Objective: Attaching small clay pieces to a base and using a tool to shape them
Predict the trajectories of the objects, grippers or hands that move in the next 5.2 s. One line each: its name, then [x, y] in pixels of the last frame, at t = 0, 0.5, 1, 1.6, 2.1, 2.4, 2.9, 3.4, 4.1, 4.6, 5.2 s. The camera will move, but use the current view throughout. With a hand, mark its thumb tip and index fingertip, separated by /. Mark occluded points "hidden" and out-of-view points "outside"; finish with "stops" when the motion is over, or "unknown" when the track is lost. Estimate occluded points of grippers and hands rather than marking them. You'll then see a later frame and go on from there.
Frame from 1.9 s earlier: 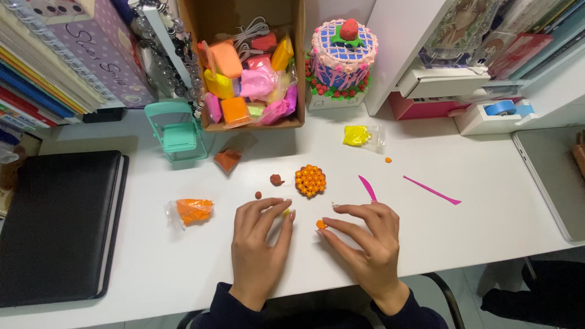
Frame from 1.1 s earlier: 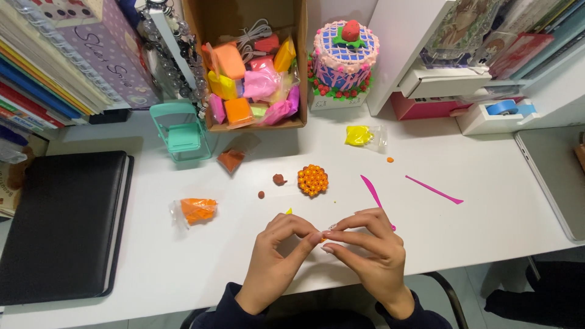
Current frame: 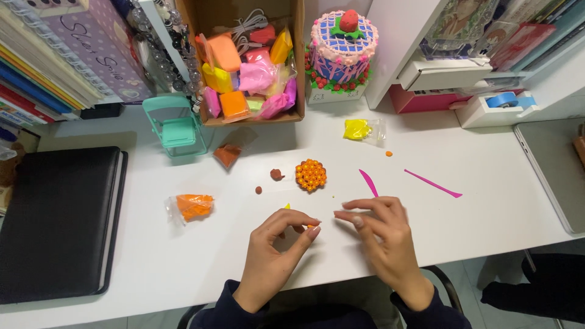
tiny orange clay flower with yellow center: [333, 196] [333, 196] [333, 196] [333, 196] [333, 196] [333, 196] [340, 194] [335, 220] stops
right hand: [357, 220]/[337, 214] [345, 241]/[335, 219] [370, 228]/[342, 213] [373, 230]/[341, 220] [376, 187]/[339, 188] [374, 189]/[340, 187] [365, 195]/[344, 187] [342, 220]/[334, 216] [345, 219]/[342, 208] [319, 226]/[316, 219] [347, 204]/[340, 199]

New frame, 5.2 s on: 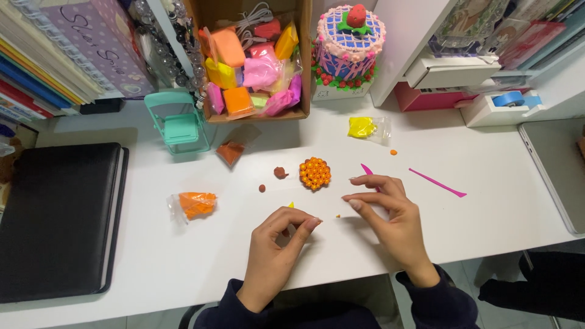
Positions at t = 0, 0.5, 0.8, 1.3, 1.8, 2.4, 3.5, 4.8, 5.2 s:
right hand: [352, 203]/[345, 197] [327, 222]/[325, 218] [324, 221]/[321, 219] [360, 198]/[355, 192] [356, 202]/[354, 196] [366, 205]/[352, 195] [381, 216]/[362, 205] [381, 203]/[353, 190] [375, 211]/[340, 212]

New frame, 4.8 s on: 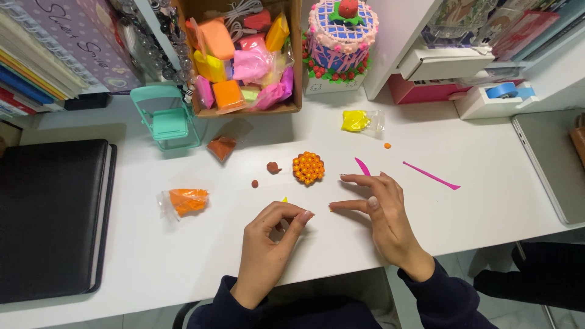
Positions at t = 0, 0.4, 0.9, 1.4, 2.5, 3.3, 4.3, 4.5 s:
right hand: [373, 197]/[346, 184] [368, 205]/[333, 207] [338, 218]/[333, 206] [312, 219]/[311, 215] [319, 223]/[315, 212] [345, 200]/[338, 191] [373, 222]/[347, 197] [372, 223]/[346, 196]

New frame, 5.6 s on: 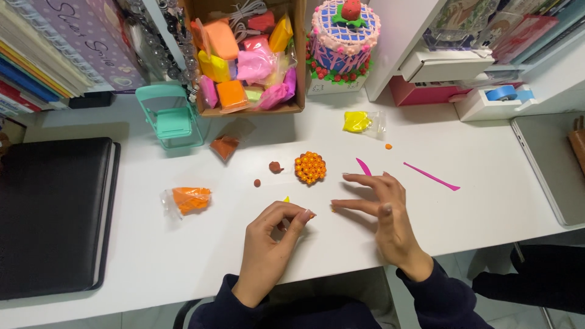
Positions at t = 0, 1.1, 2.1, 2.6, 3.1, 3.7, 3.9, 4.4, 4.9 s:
right hand: [388, 205]/[334, 205] [372, 214]/[331, 205] [317, 218]/[315, 212] [317, 217]/[315, 214] [320, 216]/[317, 212] [353, 191]/[348, 186] [359, 195]/[344, 185] [363, 208]/[347, 192] [388, 204]/[353, 192]

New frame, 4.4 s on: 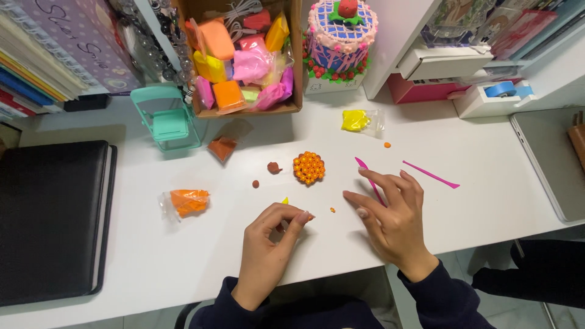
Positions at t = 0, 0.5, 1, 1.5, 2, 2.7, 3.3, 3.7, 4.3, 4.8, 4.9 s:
tiny orange clay flower with yellow center: [333, 210] [333, 210] [333, 210] [333, 210] [338, 211] [344, 211] [337, 208] stops
right hand: [362, 209]/[346, 193] [386, 205]/[352, 192] [389, 216]/[340, 208] [379, 224]/[335, 213] [365, 237]/[333, 213] [349, 210]/[346, 206] [338, 208]/[342, 205] [336, 212]/[343, 201] [316, 223]/[315, 215] [320, 220]/[319, 218] [337, 213]/[336, 208]

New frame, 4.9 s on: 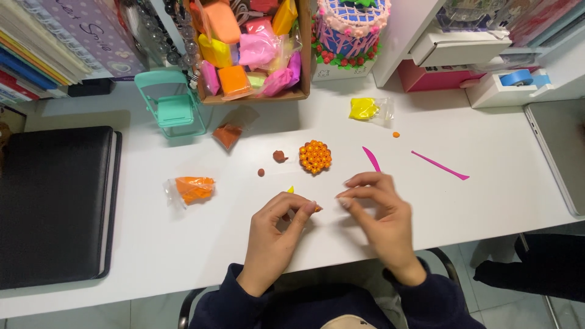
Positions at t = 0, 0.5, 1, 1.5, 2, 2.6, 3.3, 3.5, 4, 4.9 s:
left hand: [311, 204]/[318, 214] [314, 206]/[319, 212] [317, 207]/[322, 208] [315, 207]/[319, 201] [323, 218]/[321, 195] [321, 216]/[322, 194] [305, 195]/[306, 178] [309, 196]/[311, 182] stops
right hand: [343, 202]/[342, 197] [373, 189]/[355, 176] [373, 203]/[354, 184] [382, 203]/[356, 189] [392, 189]/[356, 165] [390, 191]/[341, 189] [364, 185]/[351, 174] [353, 191]/[346, 181] [339, 191]/[336, 183] [336, 193]/[336, 190]

